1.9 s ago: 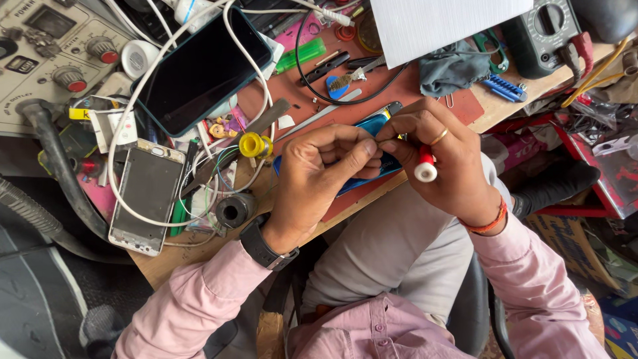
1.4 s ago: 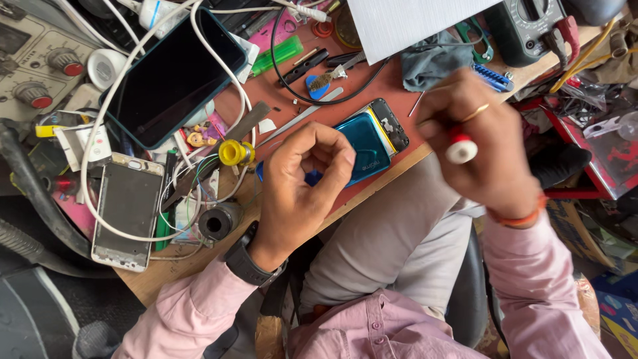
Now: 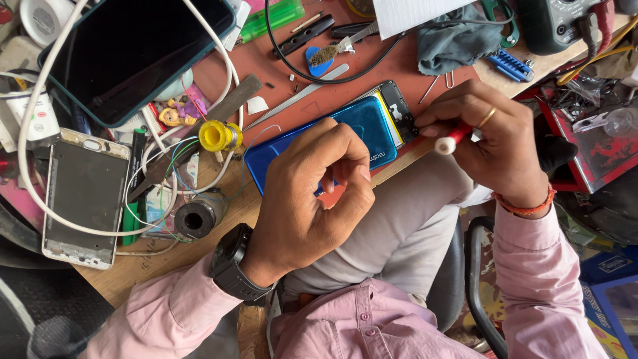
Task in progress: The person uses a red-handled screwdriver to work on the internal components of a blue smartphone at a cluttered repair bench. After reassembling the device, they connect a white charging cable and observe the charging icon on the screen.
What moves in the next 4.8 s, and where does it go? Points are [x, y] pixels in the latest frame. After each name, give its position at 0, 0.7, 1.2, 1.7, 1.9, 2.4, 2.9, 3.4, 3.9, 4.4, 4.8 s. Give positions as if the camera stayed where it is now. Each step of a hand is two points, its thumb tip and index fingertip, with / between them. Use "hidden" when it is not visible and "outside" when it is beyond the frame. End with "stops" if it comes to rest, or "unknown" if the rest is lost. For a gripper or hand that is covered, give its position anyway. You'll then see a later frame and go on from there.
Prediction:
red-handled screwdriver: [457, 136] [440, 123] [511, 114] [450, 90] [439, 91] [408, 85] [399, 69] [412, 52] [429, 47] [437, 56] [441, 61]
left hand: [365, 171]/[353, 175] [349, 165]/[336, 167] [350, 171]/[349, 154] [329, 166]/[328, 147] [321, 166]/[320, 148] [319, 162]/[317, 143] [325, 146]/[322, 131] [336, 125]/[336, 108] [350, 127]/[349, 109] [361, 119]/[359, 102] [366, 110]/[362, 96]
right hand: [429, 125]/[432, 114] [406, 120]/[408, 104] [511, 79]/[486, 97] [415, 101]/[526, 55] [407, 108]/[501, 60] [381, 100]/[454, 25] [395, 67]/[431, 27] [403, 66]/[477, 40] [438, 53]/[498, 35] [459, 47]/[495, 39] [431, 75]/[491, 55]

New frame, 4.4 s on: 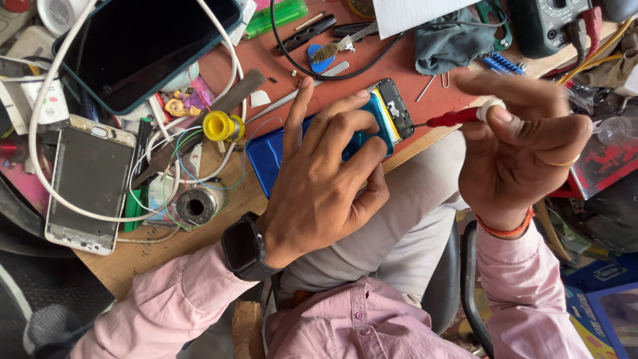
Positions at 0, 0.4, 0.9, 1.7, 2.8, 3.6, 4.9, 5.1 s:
red-handled screwdriver: [455, 119] [459, 124] [499, 183] [460, 207] [459, 160] [480, 141] stops
left hand: [377, 168]/[377, 154] [383, 161]/[380, 150] [397, 176]/[394, 174] [415, 206]/[406, 200] [401, 186]/[397, 183] [392, 180]/[393, 135] [378, 178]/[375, 108] [382, 174]/[374, 106]
right hand: [476, 112]/[512, 111] [448, 135]/[507, 124] [457, 173]/[494, 171] [427, 185]/[435, 186] [427, 149]/[425, 143] [425, 147]/[430, 137] [452, 142]/[546, 116] [450, 138]/[533, 114]

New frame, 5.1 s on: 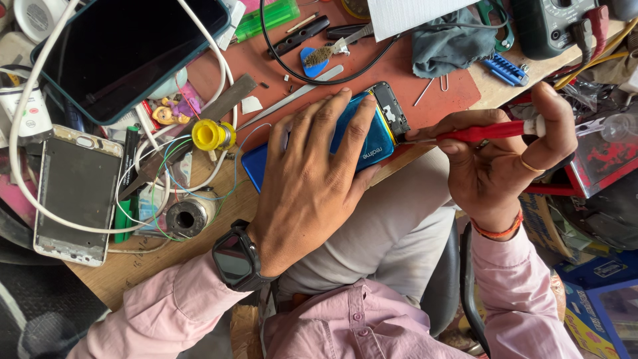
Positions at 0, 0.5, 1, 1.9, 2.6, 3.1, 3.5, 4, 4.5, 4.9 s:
red-handled screwdriver: [477, 134] [447, 134] [446, 133] [445, 132] [444, 125] [446, 99] [439, 93] [459, 36] outside outside
left hand: [378, 168]/[368, 97] [370, 163]/[365, 93] [370, 164]/[363, 92] [374, 161]/[367, 98] [379, 151]/[369, 93] [378, 134]/[392, 78] [378, 135]/[393, 75] [383, 126]/[393, 67] [384, 119]/[397, 64] [384, 118]/[397, 65]
right hand: [450, 130]/[539, 103] [412, 144]/[469, 94] [420, 134]/[479, 88] [469, 131]/[509, 120] [431, 133]/[497, 115] [458, 99]/[511, 89] [454, 91]/[485, 87] [463, 27]/outside outside outside

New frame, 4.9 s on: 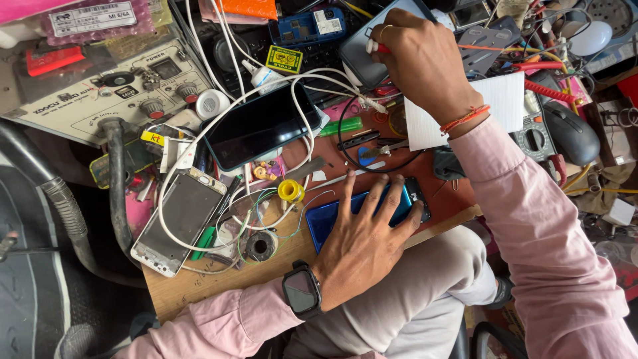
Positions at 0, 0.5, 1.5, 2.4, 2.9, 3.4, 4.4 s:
red-handled screwdriver: [382, 48] [398, 47] [429, 216] [451, 222] [450, 225] [454, 229] [500, 207]
left hand: [401, 240]/[414, 204] [404, 237]/[416, 201] [381, 197]/[385, 194] [391, 205]/[397, 204] [398, 232]/[395, 203] [401, 248]/[405, 214] [398, 241]/[402, 215]
right hand: [380, 53]/[376, 41] [406, 47]/[391, 39] [402, 193]/[399, 181] [408, 202]/[414, 195] [432, 212]/[428, 201] [436, 216]/[423, 205] [457, 196]/[458, 194]

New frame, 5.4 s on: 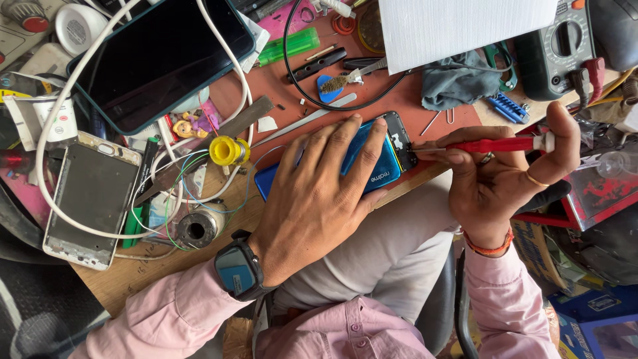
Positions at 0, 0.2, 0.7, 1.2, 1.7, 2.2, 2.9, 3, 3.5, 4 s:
red-handled screwdriver: [485, 146] [485, 144] [483, 137] [477, 137] [448, 144] [434, 136] [438, 137] [425, 131] [430, 126] [432, 124]
left hand: [384, 195]/[378, 120] [383, 193]/[379, 119] [384, 191]/[382, 122] [374, 191]/[396, 161] [372, 189]/[401, 160] [373, 193]/[395, 161] [385, 177]/[398, 150] [385, 178]/[394, 152] [384, 172]/[394, 145] [385, 175]/[396, 143]
right hand: [460, 143]/[550, 125] [459, 143]/[548, 119] [454, 138]/[546, 110] [450, 137]/[532, 110] [442, 136]/[503, 100] [438, 142]/[490, 119] [418, 147]/[468, 132] [415, 144]/[467, 125] [419, 136]/[467, 120] [435, 124]/[469, 130]

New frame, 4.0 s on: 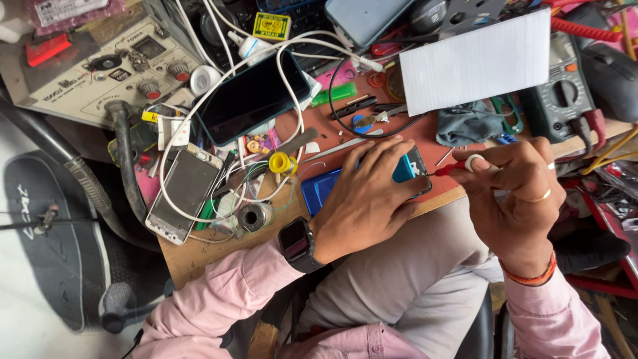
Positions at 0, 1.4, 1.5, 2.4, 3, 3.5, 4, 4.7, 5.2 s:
red-handled screwdriver: [454, 168] [436, 148] [434, 146] [434, 146] [434, 146] [434, 146] [434, 146] [434, 146] [475, 143]
blue smartphone with loose back cover: [367, 179] [367, 179] [367, 179] [372, 188] [367, 187] [371, 187] [373, 187] [362, 185] [353, 184]
white charging cable: [165, 197] [165, 197] [165, 196] [233, 278] [229, 276] [231, 275] [236, 270] [245, 273] [245, 273]
left hand: [414, 209]/[424, 182] [408, 203]/[422, 168] [416, 202]/[420, 171] [385, 222]/[402, 196] [379, 227]/[396, 200] [384, 221]/[401, 197] [382, 222]/[399, 197] [387, 213]/[399, 186] [386, 217]/[397, 184]
right hand: [458, 169]/[485, 174] [356, 65]/[377, 64] [370, 54]/[391, 59] [455, 231]/[463, 202] [437, 205]/[433, 182] [435, 208]/[427, 183] [447, 226]/[430, 182] [454, 170]/[462, 148] [494, 144]/[513, 137]

